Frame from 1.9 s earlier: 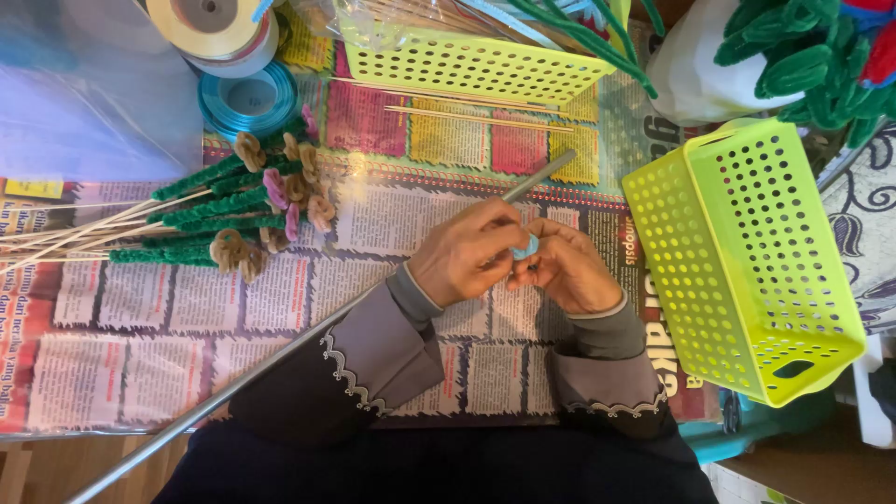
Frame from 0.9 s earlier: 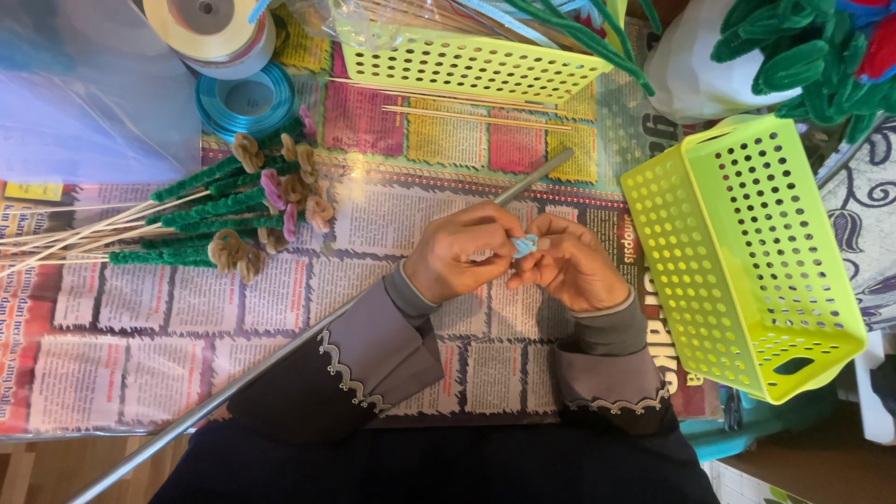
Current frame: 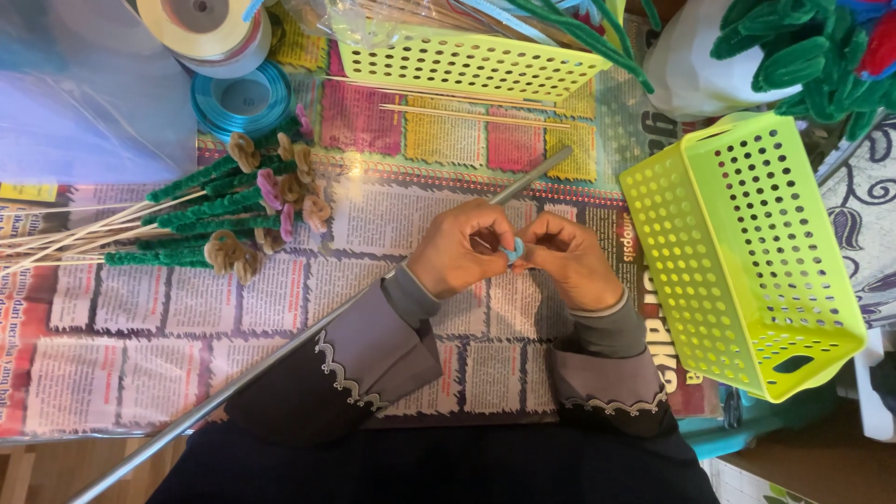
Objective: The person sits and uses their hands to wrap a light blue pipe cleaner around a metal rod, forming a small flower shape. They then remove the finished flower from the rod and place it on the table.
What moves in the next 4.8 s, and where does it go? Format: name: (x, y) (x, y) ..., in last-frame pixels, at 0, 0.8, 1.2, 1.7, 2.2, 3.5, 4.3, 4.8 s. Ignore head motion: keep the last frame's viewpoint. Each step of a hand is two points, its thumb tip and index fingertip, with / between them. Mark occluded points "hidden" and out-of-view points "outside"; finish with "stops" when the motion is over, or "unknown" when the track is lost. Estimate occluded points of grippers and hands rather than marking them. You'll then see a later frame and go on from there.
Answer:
light blue pipe cleaner flower: (515, 251) (513, 255) (526, 231) (535, 225) (526, 230) (512, 225) stops
left hand: (510, 262)/(506, 250) (510, 265)/(503, 252) (497, 223)/(510, 206) (503, 231)/(519, 218) (509, 236)/(512, 225) (515, 238)/(514, 216) stops
right hand: (525, 251)/(526, 246) (529, 253)/(517, 248) (546, 229)/(534, 223) (545, 230)/(523, 228) (542, 231)/(523, 230) (527, 237)/(530, 232) stops

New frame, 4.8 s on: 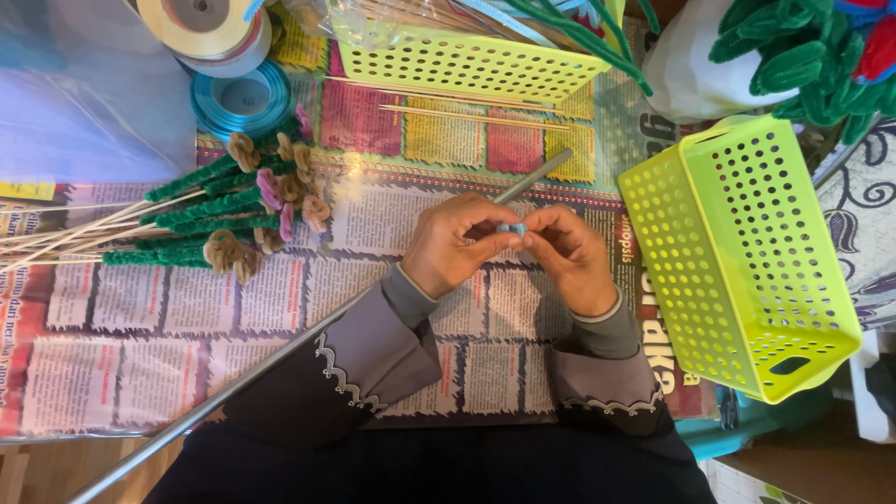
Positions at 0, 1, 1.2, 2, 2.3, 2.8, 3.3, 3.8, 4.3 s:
left hand: (516, 241)/(516, 222) (505, 230)/(500, 220) (496, 222)/(496, 215) (505, 239)/(506, 219) (503, 235)/(503, 218) (503, 229)/(503, 222) (496, 225)/(491, 214) (505, 236)/(507, 223) (505, 241)/(504, 219)
right hand: (527, 239)/(525, 229) (515, 234)/(516, 230) (517, 229)/(520, 223) (519, 234)/(518, 226) (520, 230)/(521, 223) (527, 229)/(528, 222) (507, 238)/(510, 222) (517, 239)/(519, 225) (519, 232)/(517, 226)

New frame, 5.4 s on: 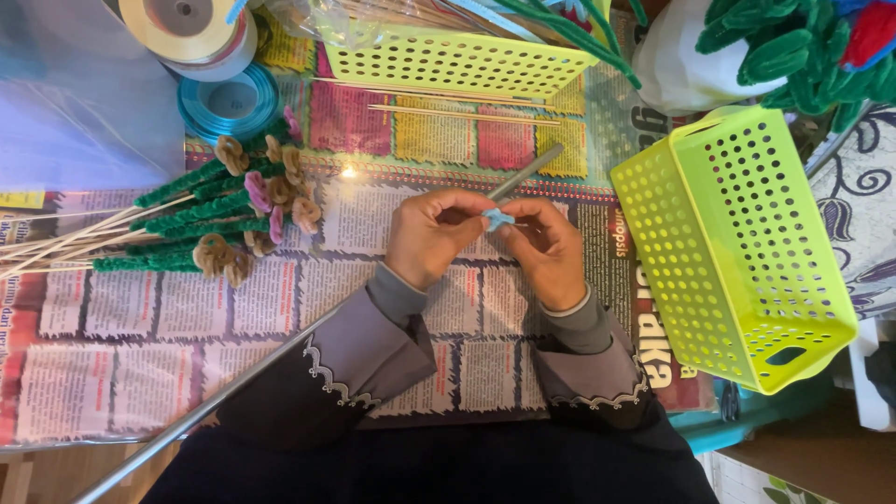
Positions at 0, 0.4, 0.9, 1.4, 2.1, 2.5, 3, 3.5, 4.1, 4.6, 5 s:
light blue pipe cleaner flower: (497, 218) (502, 217) (504, 221) (502, 224) (505, 223) (504, 237) (499, 238) (504, 236) (508, 239) (506, 230) (498, 227)
left hand: (486, 222)/(490, 207) (478, 216)/(485, 200) (486, 223)/(491, 206) (490, 231)/(494, 214) (493, 227)/(495, 215) (493, 235)/(498, 221) (492, 238)/(497, 224) (485, 239)/(493, 224) (502, 241)/(496, 232) (487, 229)/(499, 224) (492, 229)/(491, 220)
right hand: (504, 230)/(505, 210) (529, 220)/(520, 208) (518, 226)/(517, 216) (514, 225)/(514, 219) (525, 216)/(515, 213) (516, 226)/(511, 226) (506, 240)/(502, 231) (513, 236)/(511, 226) (525, 226)/(519, 213) (522, 227)/(519, 218) (526, 223)/(520, 211)

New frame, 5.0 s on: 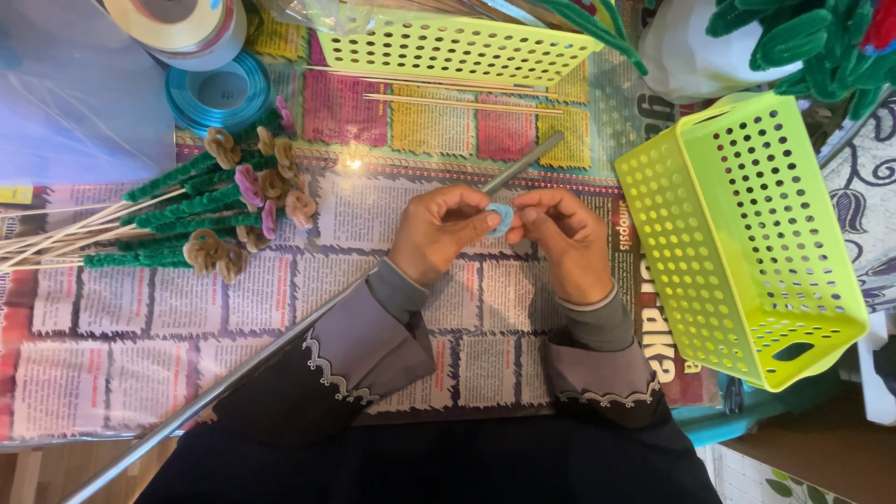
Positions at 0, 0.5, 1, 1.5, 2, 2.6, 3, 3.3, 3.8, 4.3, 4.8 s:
right hand: (528, 214)/(523, 202) (516, 223)/(521, 212) (514, 226)/(512, 221) (518, 224)/(518, 223) (531, 211)/(526, 205) (512, 221)/(517, 207) (513, 219)/(519, 206) (513, 221)/(525, 210) (527, 211)/(524, 200) (516, 222)/(516, 211) (539, 210)/(523, 203)

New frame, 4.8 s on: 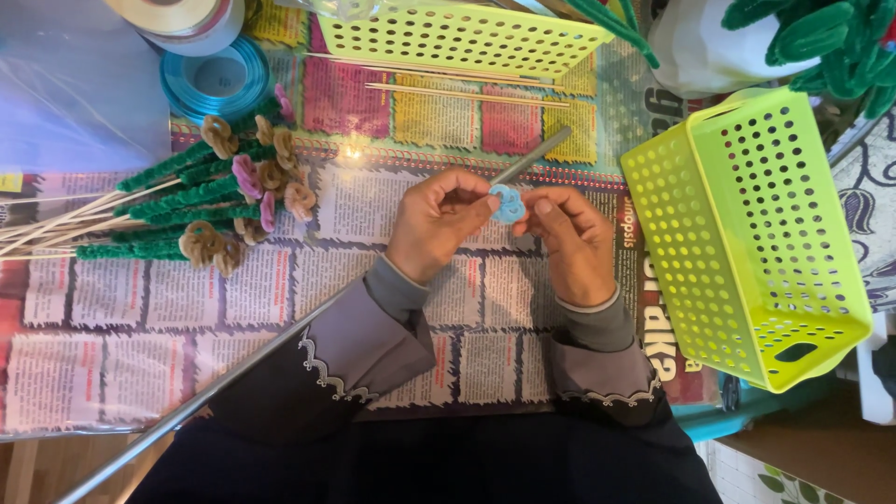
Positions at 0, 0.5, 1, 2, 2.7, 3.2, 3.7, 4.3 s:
light blue pipe cleaner flower: (507, 204) (509, 211) (515, 214) (512, 217) (511, 224) (512, 223) (513, 212) (509, 223)
left hand: (493, 205)/(491, 197) (498, 214)/(504, 196) (502, 216)/(511, 204) (502, 213)/(501, 208) (497, 210)/(499, 211) (508, 225)/(507, 217) (498, 212)/(499, 201) (497, 212)/(496, 213)
right hand: (545, 206)/(529, 198) (532, 216)/(531, 205) (536, 214)/(530, 201) (525, 215)/(525, 207) (527, 221)/(527, 213) (522, 224)/(531, 210) (530, 220)/(532, 203) (525, 225)/(529, 215)

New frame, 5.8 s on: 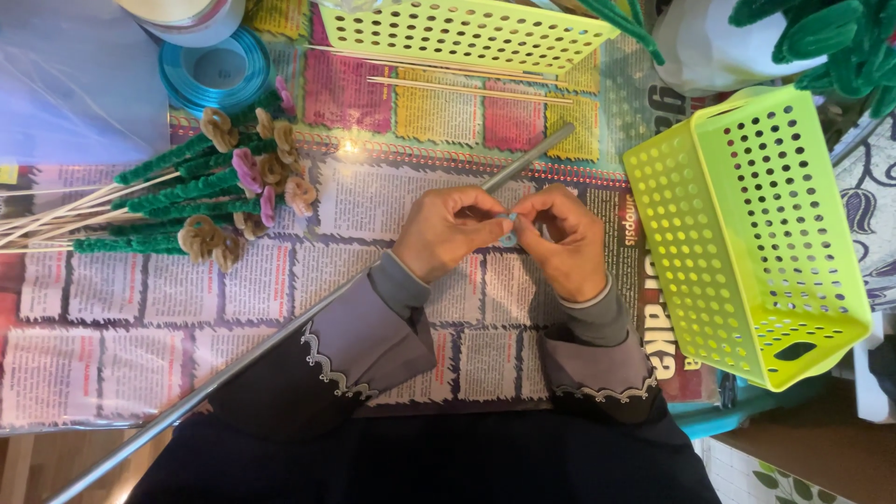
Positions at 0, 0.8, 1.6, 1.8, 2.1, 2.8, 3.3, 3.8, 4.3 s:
light blue pipe cleaner flower: (508, 223) (505, 203) (502, 209) (503, 213) (513, 216) (500, 196) (505, 205) (509, 206) (499, 213)
left hand: (504, 227)/(504, 219) (499, 208)/(495, 194) (487, 199)/(491, 198) (491, 204)/(493, 204) (505, 219)/(500, 209) (490, 191)/(488, 182) (500, 207)/(505, 192) (502, 210)/(506, 197) (489, 198)/(492, 195)
right hand: (517, 222)/(520, 213) (513, 217)/(516, 201) (520, 215)/(522, 204) (518, 217)/(517, 208) (521, 215)/(522, 208) (507, 216)/(515, 198) (523, 203)/(539, 181) (517, 211)/(521, 196) (511, 216)/(518, 207)

